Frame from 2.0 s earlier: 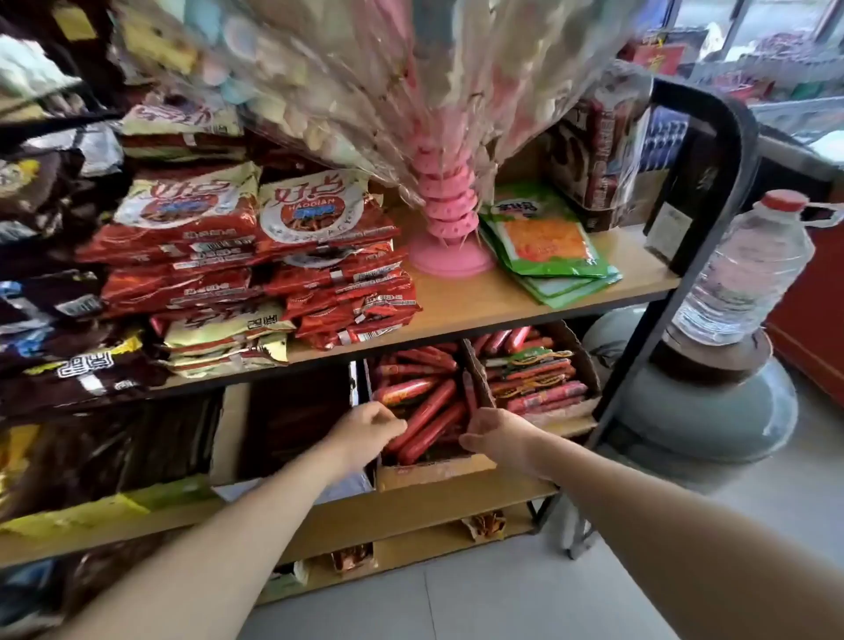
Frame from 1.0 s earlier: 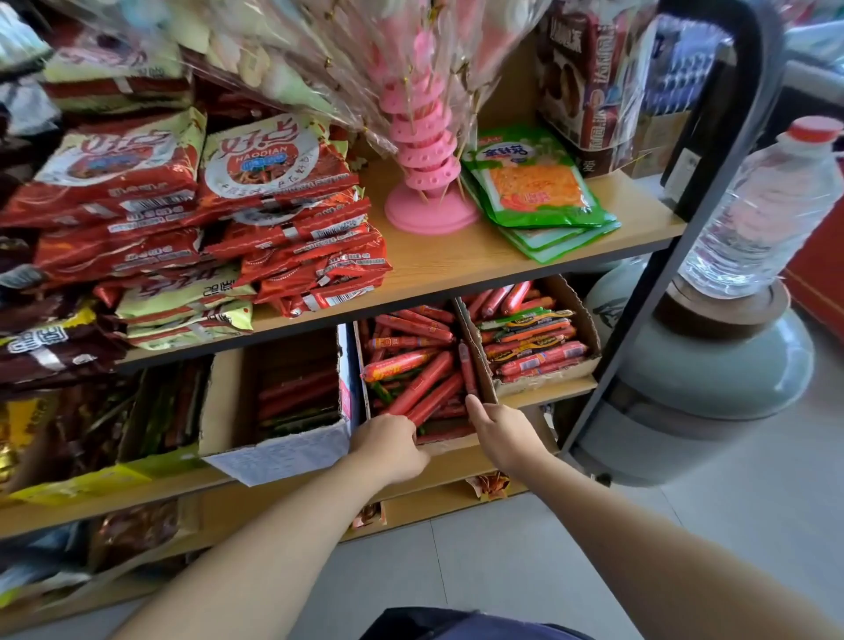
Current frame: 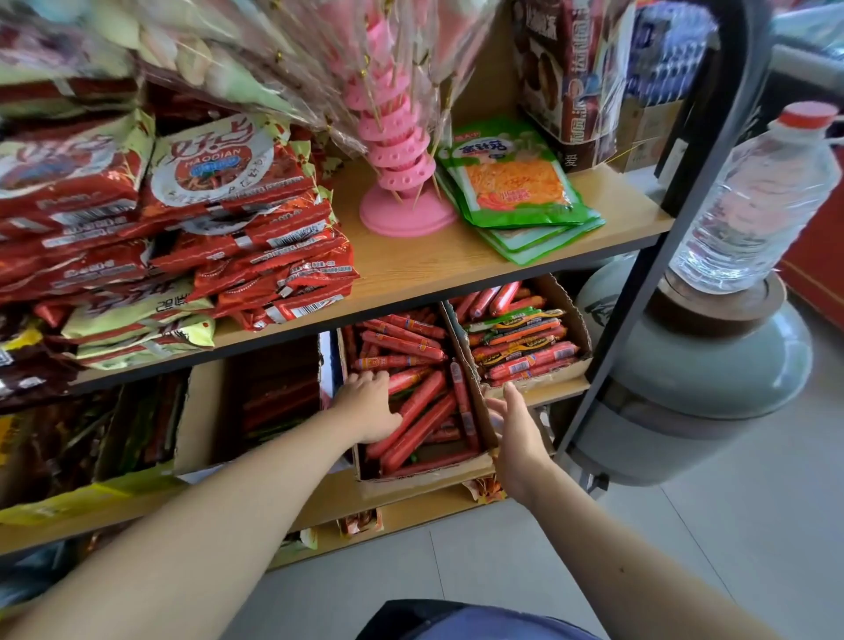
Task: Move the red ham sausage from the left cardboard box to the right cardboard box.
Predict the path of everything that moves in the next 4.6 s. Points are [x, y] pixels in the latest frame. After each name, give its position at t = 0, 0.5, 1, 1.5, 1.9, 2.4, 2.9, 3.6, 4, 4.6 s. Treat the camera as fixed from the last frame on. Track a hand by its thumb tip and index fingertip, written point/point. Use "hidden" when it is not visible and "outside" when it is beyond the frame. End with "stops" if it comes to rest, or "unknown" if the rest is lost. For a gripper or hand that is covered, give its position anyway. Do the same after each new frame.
pair of thick red and orange sausages: [409, 396] [422, 388] [412, 410] [440, 424] [482, 380] [501, 366] [517, 325] [511, 309] stops
thick red sausage: [419, 431] [419, 431] [419, 431] [419, 431] [419, 431] [419, 431] [419, 431] [445, 405] [442, 377] [532, 306]
left hand: [400, 416]/[383, 373] [417, 420]/[382, 375] [423, 411]/[405, 402] [440, 425]/[444, 430] [436, 405]/[447, 410] [463, 386]/[472, 404] [435, 378]/[434, 383] [430, 424]/[427, 415] [438, 391]/[438, 390] [446, 393]/[450, 389]
right hand: [507, 384]/[476, 404] [498, 363]/[469, 387] [492, 365]/[480, 393] [448, 381]/[442, 387] [499, 356]/[497, 357] [502, 353]/[505, 357] [516, 303]/[513, 311] [518, 328]/[523, 325] [466, 355]/[459, 374] [531, 290]/[516, 297]

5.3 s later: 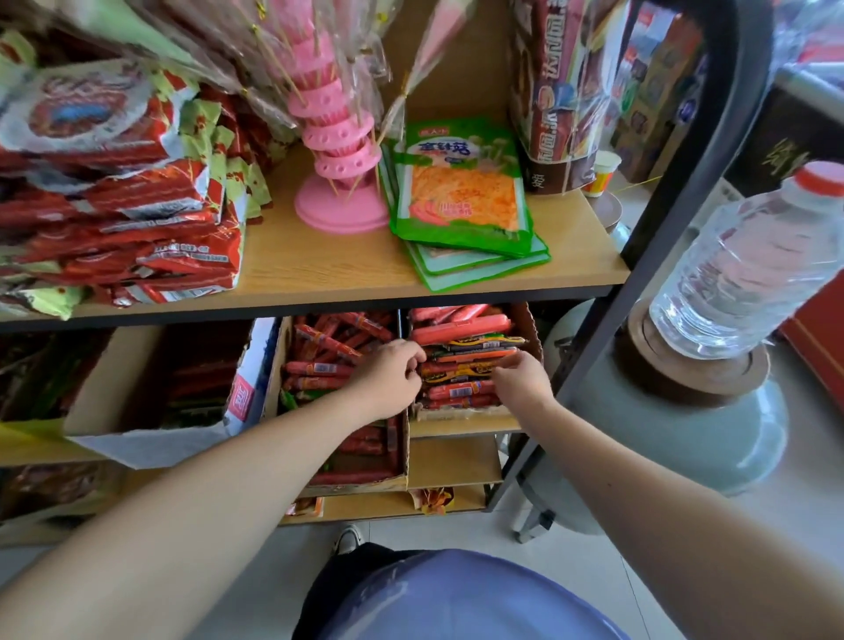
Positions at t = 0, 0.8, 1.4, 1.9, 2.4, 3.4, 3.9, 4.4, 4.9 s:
bunch of thin green, brown and orange sausages: [468, 358] [499, 347] [509, 350] [504, 353] [506, 354] [467, 370] [414, 361] [374, 363] [385, 365]
left hand: [412, 368]/[424, 356] [477, 355]/[477, 316] [491, 364]/[487, 332] [490, 373]/[490, 336] [484, 371]/[486, 354] [485, 378]/[489, 386] [446, 352]/[443, 351] [400, 341]/[402, 344] [410, 346]/[415, 351]
right hand: [497, 373]/[489, 367] [529, 350]/[516, 349] [532, 354]/[522, 351] [524, 380]/[526, 354] [524, 384]/[525, 355] [523, 321]/[502, 327] [522, 338]/[510, 334] [494, 319]/[479, 335] [480, 362]/[489, 367]

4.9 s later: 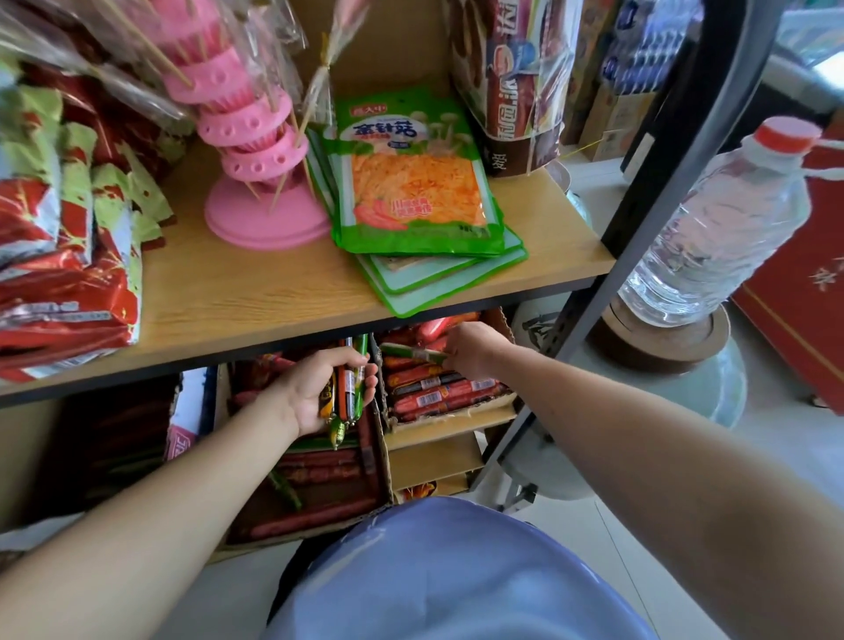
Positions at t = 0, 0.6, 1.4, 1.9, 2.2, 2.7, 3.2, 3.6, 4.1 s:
bunch of thin green, brown and orange sausages: [346, 391] [350, 390] [357, 391] [274, 410] [195, 434] [243, 437] [311, 406] [303, 420] [304, 407]
thin green and dark sausage pair: [415, 354] [428, 375] [432, 374] [376, 360] [299, 405] [322, 362] [323, 387] hidden hidden
thin red sausages with barcodes: [443, 393] [443, 393] [435, 402] [356, 392] [304, 441] [313, 499] stops
thin red sausages: hidden hidden hidden hidden hidden hidden [465, 385] [465, 385] [433, 393]
left hand: [370, 362]/[378, 367] [376, 358]/[382, 363] [384, 366]/[388, 372] [295, 376]/[298, 379] [229, 410]/[231, 421] [266, 401]/[274, 402] [322, 358]/[337, 373] [310, 378]/[316, 386] [291, 370]/[312, 371]
right hand: [448, 361]/[458, 364] [456, 408]/[447, 359] [455, 394]/[455, 380] [386, 389]/[393, 386] [322, 422]/[331, 414] [334, 386]/[336, 388] [328, 436]/[343, 420] [332, 408]/[337, 392] [473, 383]/[466, 385]

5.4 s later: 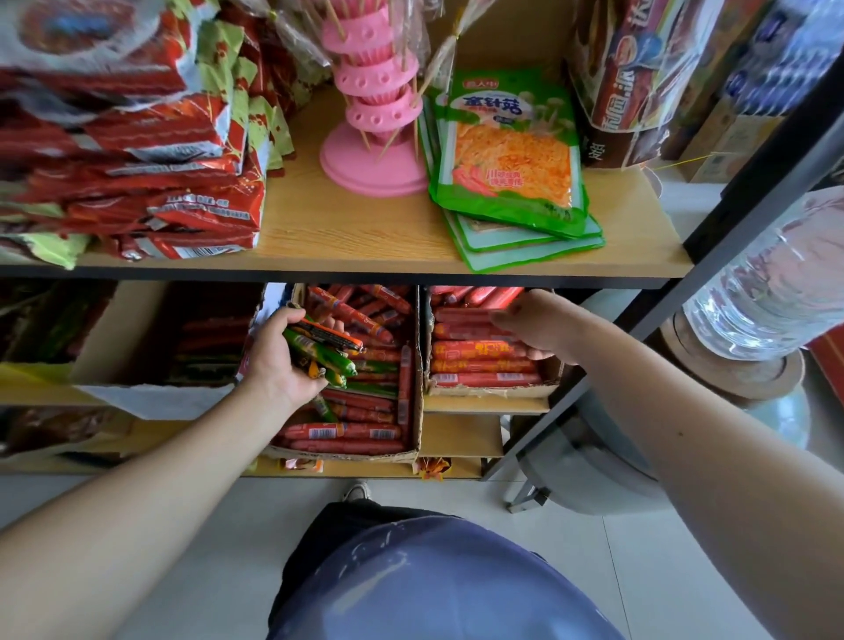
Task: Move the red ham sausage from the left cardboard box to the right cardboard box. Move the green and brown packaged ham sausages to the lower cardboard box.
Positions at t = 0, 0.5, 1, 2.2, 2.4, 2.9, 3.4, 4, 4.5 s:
bunch of thin green, brown and orange sausages: [320, 350] [254, 395] [190, 424] outside outside outside outside outside outside
thin red sausages: [470, 323] [333, 379] [322, 407] hidden hidden hidden hidden hidden hidden
left hand: [313, 308]/[326, 314] [244, 345]/[268, 346] [180, 373]/[211, 376] outside/[10, 427] outside outside outside outside outside
right hand: [493, 315]/[503, 334] [360, 374]/[368, 388] [341, 378]/[344, 388] outside/[14, 408] outside outside outside outside outside

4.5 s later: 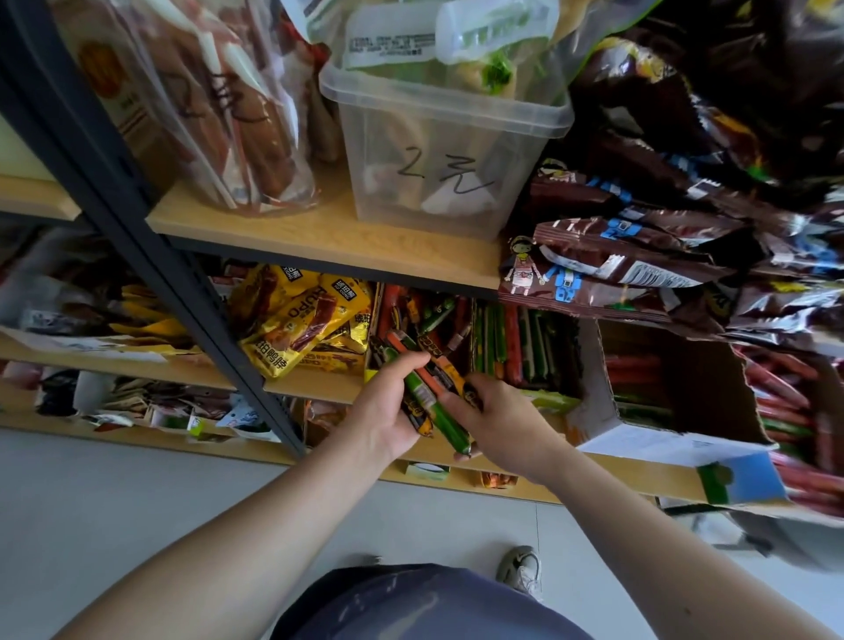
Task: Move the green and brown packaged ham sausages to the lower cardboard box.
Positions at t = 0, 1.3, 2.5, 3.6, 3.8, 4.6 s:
bunch of thin green, brown and orange sausages: [430, 393] [483, 320] [448, 363] [476, 341] [470, 344] [394, 341]
thin green sausage: [435, 409] [449, 366] [492, 344] hidden hidden hidden
thin green sausage: hidden hidden [442, 412] [461, 350] [474, 335] [557, 333]
left hand: [432, 356]/[444, 359] [433, 314]/[436, 316] [426, 327]/[426, 332] [441, 330]/[451, 328] [445, 348]/[449, 348] [401, 388]/[392, 368]
right hand: [440, 391]/[445, 397] [486, 391]/[489, 377] [495, 353]/[490, 362] [468, 356]/[476, 363] [505, 344]/[496, 346] [551, 353]/[549, 345]

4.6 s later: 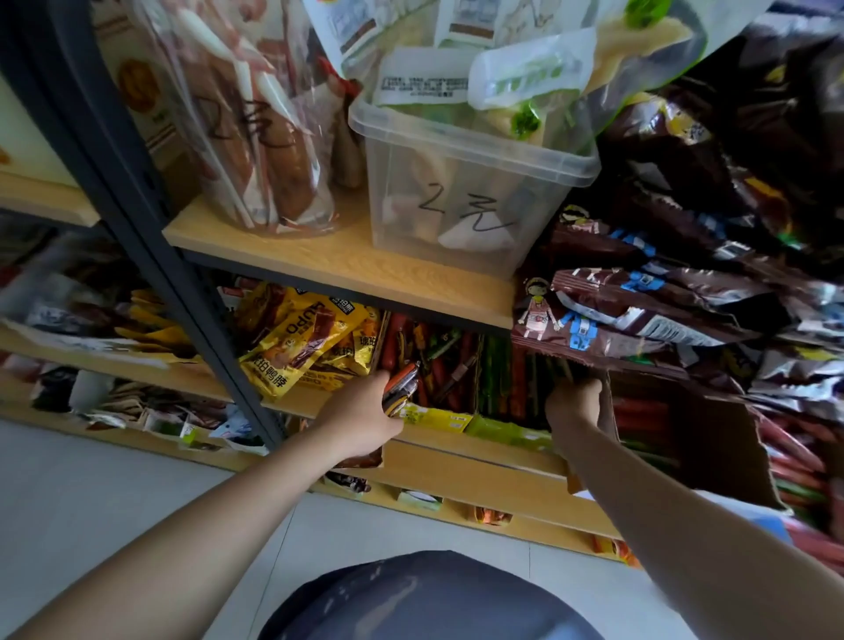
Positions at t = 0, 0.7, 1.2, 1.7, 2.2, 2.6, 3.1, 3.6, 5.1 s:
bunch of thin green, brown and orange sausages: [400, 388] [422, 429] [474, 425] [484, 397] [498, 411] [514, 406] [505, 418] stops
thin green sausage: [564, 373] [542, 381] hidden hidden hidden hidden hidden hidden hidden
yellow cardboard box of dark sausages: [427, 372] [427, 372] [427, 372] [427, 372] [427, 372] [427, 372] [424, 381] [418, 403] [417, 421]
short-looking red sausage: hidden hidden hidden hidden hidden hidden [422, 345] [422, 345] [423, 391]
left hand: [400, 418]/[393, 397] [430, 416]/[426, 393] [450, 354]/[448, 366] [466, 358]/[457, 337] [412, 366]/[422, 360] [423, 329]/[434, 340] [417, 387]/[415, 391] [396, 454]/[406, 449] [410, 381]/[406, 375]
right hand: [557, 394]/[555, 386] [539, 406]/[539, 405] [494, 372]/[491, 383] [458, 411]/[448, 401] [453, 408]/[444, 395] [452, 410]/[430, 404] [452, 432]/[443, 422] [455, 486]/[444, 486] [464, 370]/[466, 354]

